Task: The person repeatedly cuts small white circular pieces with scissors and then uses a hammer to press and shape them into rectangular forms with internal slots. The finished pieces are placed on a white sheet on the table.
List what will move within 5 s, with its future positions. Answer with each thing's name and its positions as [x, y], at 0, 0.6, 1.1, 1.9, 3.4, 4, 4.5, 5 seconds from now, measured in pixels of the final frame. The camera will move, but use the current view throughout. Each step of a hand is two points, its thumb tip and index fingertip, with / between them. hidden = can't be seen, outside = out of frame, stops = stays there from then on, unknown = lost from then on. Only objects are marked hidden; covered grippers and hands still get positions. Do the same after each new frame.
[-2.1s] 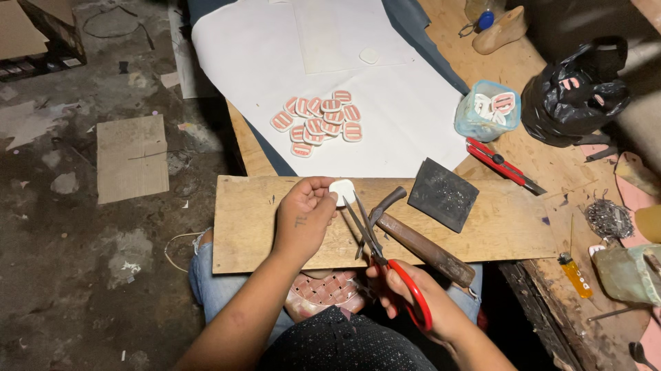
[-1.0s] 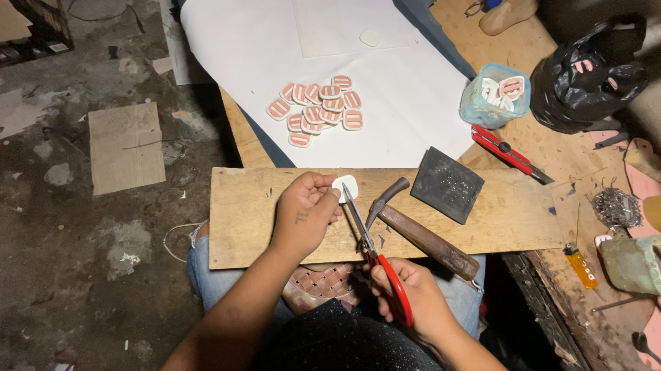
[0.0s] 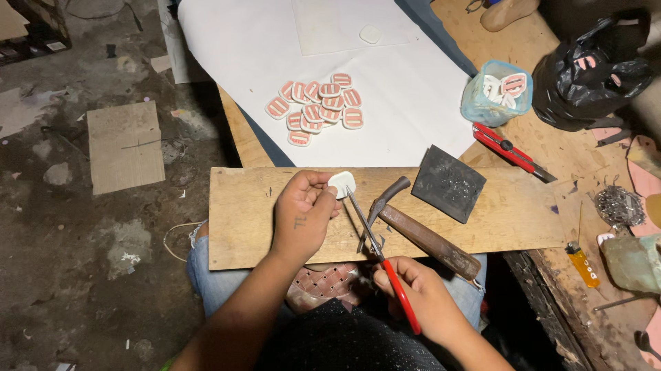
red-handled scissors: [379, 254] [378, 252] [378, 252] [389, 258] [378, 231] [380, 231] [387, 226] [382, 227]
white and pink buckle piece: [342, 184] [345, 189] [346, 190] [347, 199] [333, 174] stops
left hand: [334, 192]/[333, 180] [336, 192]/[337, 184] [336, 194]/[337, 185] [335, 194]/[344, 184] [323, 183]/[324, 168] [316, 170]/[326, 176] stops
right hand: [380, 277]/[376, 280] [378, 273]/[374, 279] [378, 273]/[375, 279] [394, 272]/[378, 279] [390, 238]/[371, 257] [390, 240]/[379, 255] [390, 241]/[401, 259] [383, 245]/[404, 262]

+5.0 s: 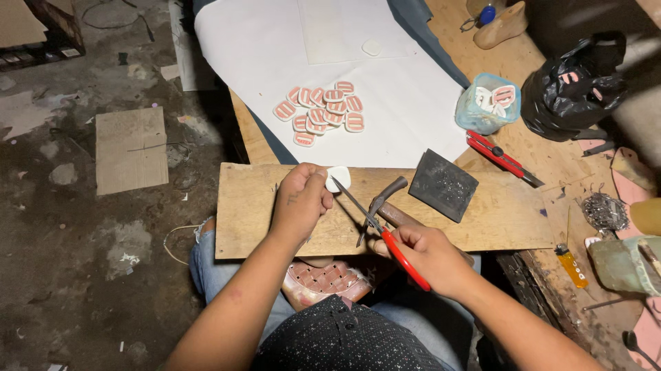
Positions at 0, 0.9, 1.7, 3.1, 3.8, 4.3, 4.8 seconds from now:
red-handled scissors: [380, 229] [374, 226] [371, 231] [357, 229] [359, 228] [361, 230] [364, 235]
white and pink buckle piece: [338, 179] [331, 173] [323, 170] [311, 168] [313, 174] stops
left hand: [322, 171]/[329, 178] [319, 169]/[323, 171] [315, 170]/[316, 170] [309, 172]/[307, 164] [306, 174]/[308, 168] [307, 177]/[309, 172] [300, 171]/[306, 170]
right hand: [381, 245]/[401, 263] [379, 232]/[374, 249] [371, 247]/[380, 258] [365, 250]/[365, 241] [367, 250]/[367, 241] [370, 253]/[372, 241] [369, 250]/[359, 258]

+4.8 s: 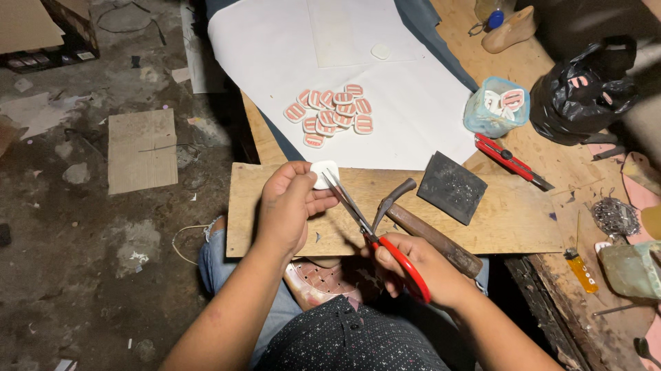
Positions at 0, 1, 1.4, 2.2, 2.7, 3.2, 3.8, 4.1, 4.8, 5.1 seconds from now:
red-handled scissors: [372, 236] [377, 238] [429, 180] [449, 168] stops
wooden-handled hammer: [417, 227] [417, 227] [417, 227] [417, 214] [404, 255] [412, 266] [411, 287] [429, 262] [446, 250] [439, 254]
white and pink buckle piece: [324, 174] [331, 181] [321, 179] [341, 192] [362, 200] [369, 223] [362, 225] [376, 241] [388, 248] [382, 263]
left hand: [309, 173]/[315, 171] [316, 172]/[327, 180] [318, 183]/[322, 172] [333, 195]/[335, 184] [353, 206]/[354, 198] [355, 220]/[359, 214] [352, 227]/[356, 221] [364, 245]/[366, 235] unknown
right hand: [376, 251]/[366, 259] [382, 251]/[386, 267] [430, 207]/[450, 200] [403, 232]/[415, 213] [386, 253]/[382, 231] [384, 263]/[388, 248] [383, 276]/[393, 262] [392, 258]/[394, 238] [406, 253]/[401, 237] [398, 258]/[395, 239]

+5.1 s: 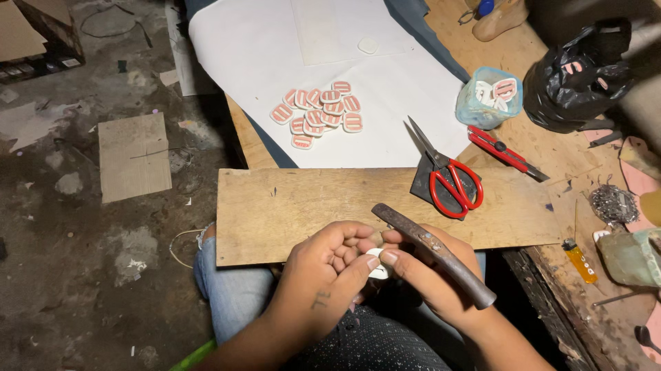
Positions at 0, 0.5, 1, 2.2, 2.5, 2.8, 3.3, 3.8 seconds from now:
wooden-handled hammer: [434, 253] [420, 257] [399, 280] [407, 214] [393, 200] [383, 221] [384, 230] [373, 220]
white and pink buckle piece: [377, 264] [372, 249] [359, 223] [347, 214] [347, 213] [348, 212] [348, 213] [340, 210]
left hand: [372, 259]/[370, 237] [360, 248]/[365, 243] [352, 239]/[354, 232] [339, 232]/[341, 221] [339, 229]/[341, 221] [338, 227]/[341, 218] [339, 229]/[340, 221] [341, 230]/[339, 226]
right hand: [393, 258]/[390, 238] [382, 257]/[380, 237] [365, 278]/[373, 260] [397, 232]/[403, 214] [376, 221]/[381, 205] [373, 236]/[374, 216] [373, 242]/[368, 210] [362, 229]/[361, 197]

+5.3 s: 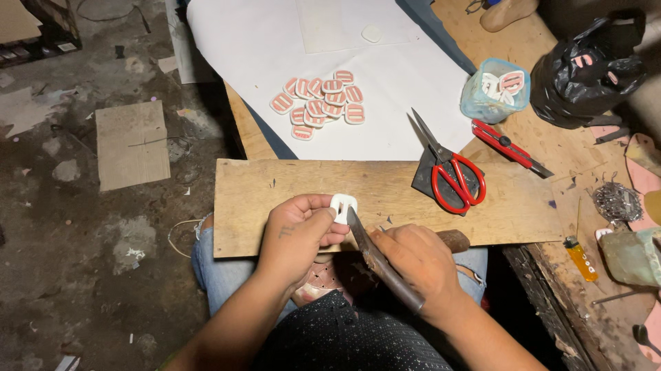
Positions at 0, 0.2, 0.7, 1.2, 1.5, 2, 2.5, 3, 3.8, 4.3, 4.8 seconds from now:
wooden-handled hammer: [388, 262] [394, 255] [382, 264] [389, 252] [396, 256] [398, 253] [384, 266] [388, 263] [385, 283] [414, 201] [396, 218]
white and pink buckle piece: [343, 208] [350, 217] [345, 209] [353, 226] [340, 222] [341, 231] [346, 235] [346, 225] [349, 221] [354, 206] [353, 206]
left hand: [332, 211]/[339, 204] [336, 219]/[346, 209] [330, 213]/[338, 204] [338, 231]/[346, 220] [333, 226]/[339, 206] [339, 236]/[345, 226] [337, 237]/[347, 225] [335, 227]/[339, 219] [338, 223]/[342, 218] [339, 230]/[344, 215] [352, 220]/[351, 181]
right hand: [374, 264]/[374, 232] [379, 263]/[374, 231] [367, 265]/[368, 238] [374, 265]/[368, 240] [372, 262]/[374, 245] [365, 260]/[376, 249] [364, 267]/[369, 249] [359, 263]/[371, 253] [370, 276]/[380, 265] [399, 218]/[406, 196] [391, 236]/[381, 195]

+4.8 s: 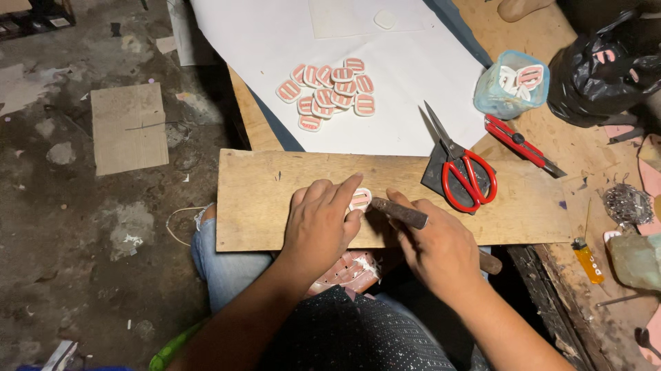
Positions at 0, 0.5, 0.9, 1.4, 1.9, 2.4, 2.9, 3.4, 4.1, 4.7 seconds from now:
wooden-handled hammer: [403, 214] [403, 208] [406, 201] [415, 201] [392, 207] [392, 198] [372, 201] [420, 219] [413, 263] [403, 281]
white and pink buckle piece: [359, 200] [359, 200] [360, 201] [361, 202] [359, 200] [358, 201] [349, 195] [355, 203] [369, 209] [368, 226]
left hand: [358, 215]/[358, 175] [358, 215]/[358, 176] [359, 215]/[357, 176] [359, 215]/[358, 177] [354, 218]/[354, 176] [356, 217]/[352, 172] [349, 219]/[350, 171] [349, 208]/[353, 187] [356, 223]/[364, 216] [352, 228]/[358, 237]
right hand: [397, 232]/[389, 191] [394, 226]/[391, 187] [397, 211]/[398, 180] [405, 216]/[405, 182] [375, 221]/[375, 196] [379, 211]/[379, 186] [363, 214]/[364, 196] [410, 233]/[404, 232] [389, 261]/[392, 242] [379, 277]/[383, 248]

